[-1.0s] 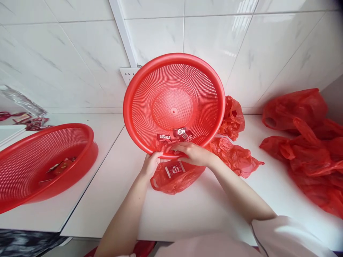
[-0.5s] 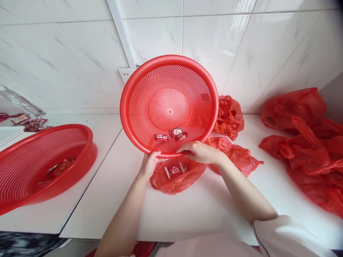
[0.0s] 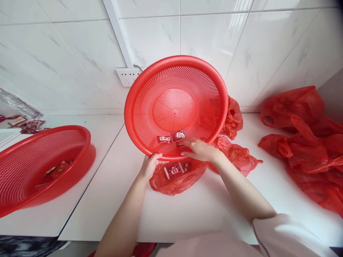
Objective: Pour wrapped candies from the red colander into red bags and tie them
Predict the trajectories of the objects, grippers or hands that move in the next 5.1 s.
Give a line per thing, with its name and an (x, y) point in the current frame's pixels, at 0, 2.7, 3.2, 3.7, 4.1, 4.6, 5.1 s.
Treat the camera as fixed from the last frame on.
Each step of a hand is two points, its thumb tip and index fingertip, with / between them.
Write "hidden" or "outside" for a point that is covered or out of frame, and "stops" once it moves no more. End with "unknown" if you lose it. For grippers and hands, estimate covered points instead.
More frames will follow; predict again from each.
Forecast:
red plastic colander: (176, 108) outside (39, 172) (41, 170) stops
red plastic colander with white sticker: (44, 168) hidden (157, 124) stops
red plastic bag: (176, 177) (176, 177) (176, 177) (176, 177) (178, 169) (192, 147) (187, 178)
right hand: (183, 152)/(178, 146) (104, 187)/(104, 170) (91, 179)/(92, 164) (148, 148)/(147, 150) (187, 140)/(187, 140) (243, 101)/(236, 107) (197, 147)/(184, 148)

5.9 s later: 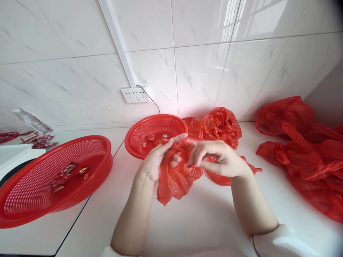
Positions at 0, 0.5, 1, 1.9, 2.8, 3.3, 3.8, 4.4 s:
red plastic bag: (178, 175) (177, 168) (194, 169) (200, 170) outside (340, 150) (329, 118) (301, 121)
red plastic bag: (222, 173) (222, 173) (222, 173) (222, 173) (222, 173) (222, 173) (222, 173) (240, 166)
left hand: (174, 139)/(184, 138) (173, 141)/(179, 141) (179, 144)/(188, 137) (162, 156)/(157, 168) unknown
right hand: (198, 163)/(199, 168) (184, 160)/(175, 140) (191, 146)/(191, 146) (227, 129)/(235, 144) outside outside outside (234, 159)/(230, 149)

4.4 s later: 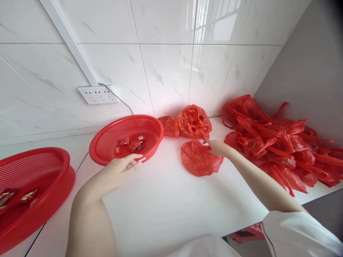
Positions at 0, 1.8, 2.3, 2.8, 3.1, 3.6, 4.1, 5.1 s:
red plastic colander with white sticker: (126, 140) (126, 140) (126, 140) (126, 140) (126, 140) (126, 140) (126, 140) (144, 129)
red plastic bag: (201, 158) hidden (168, 175) (162, 193) (163, 190) (161, 189) (159, 190) (153, 198)
right hand: (206, 152)/(202, 144) (197, 133)/(194, 127) unknown

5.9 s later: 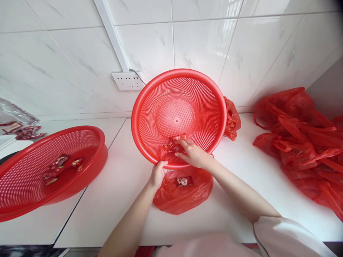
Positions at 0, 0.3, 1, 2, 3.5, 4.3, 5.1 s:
square red packet with gold print: (180, 138) (180, 141) (180, 139) (182, 140) (181, 154) (181, 143) (181, 167)
red candy with blue mark: (175, 147) (178, 154) (191, 182) stops
small orange-red candy: hidden hidden (169, 149) (174, 150) (177, 173) stops
right hand: (176, 154)/(174, 144) (182, 158)/(175, 146) (176, 154)/(171, 147) (175, 150)/(170, 149) (179, 164)/(174, 154) (182, 146)/(181, 148) (181, 162)/(179, 162)

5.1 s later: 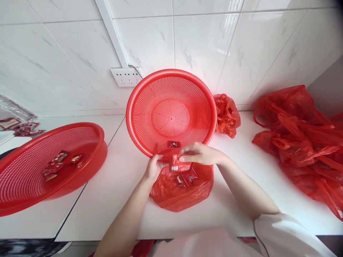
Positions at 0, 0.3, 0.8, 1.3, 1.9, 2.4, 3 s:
square red packet with gold print: (180, 163) (172, 208) (172, 208) (173, 214) (174, 165) (176, 153) (178, 175)
small dark wrapped candy: (174, 144) (176, 146) (183, 149) (182, 170) stops
right hand: (180, 158)/(178, 158) (179, 149)/(176, 145) (181, 155)/(177, 149) (170, 216)/(166, 197) (175, 161)/(170, 156) (180, 149)/(178, 147) (184, 150)/(182, 148)

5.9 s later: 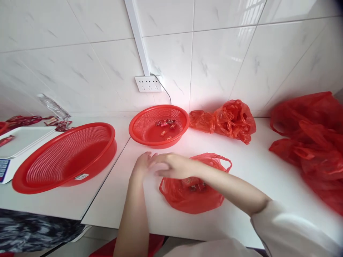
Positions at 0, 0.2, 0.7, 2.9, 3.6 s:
red plastic bag: (195, 186) (195, 186) (199, 177) (211, 150) (209, 163)
right hand: (147, 178)/(138, 172) (201, 158)/(196, 148) (236, 147)/(232, 140) (206, 148)/(202, 130) (211, 129)/(210, 137)

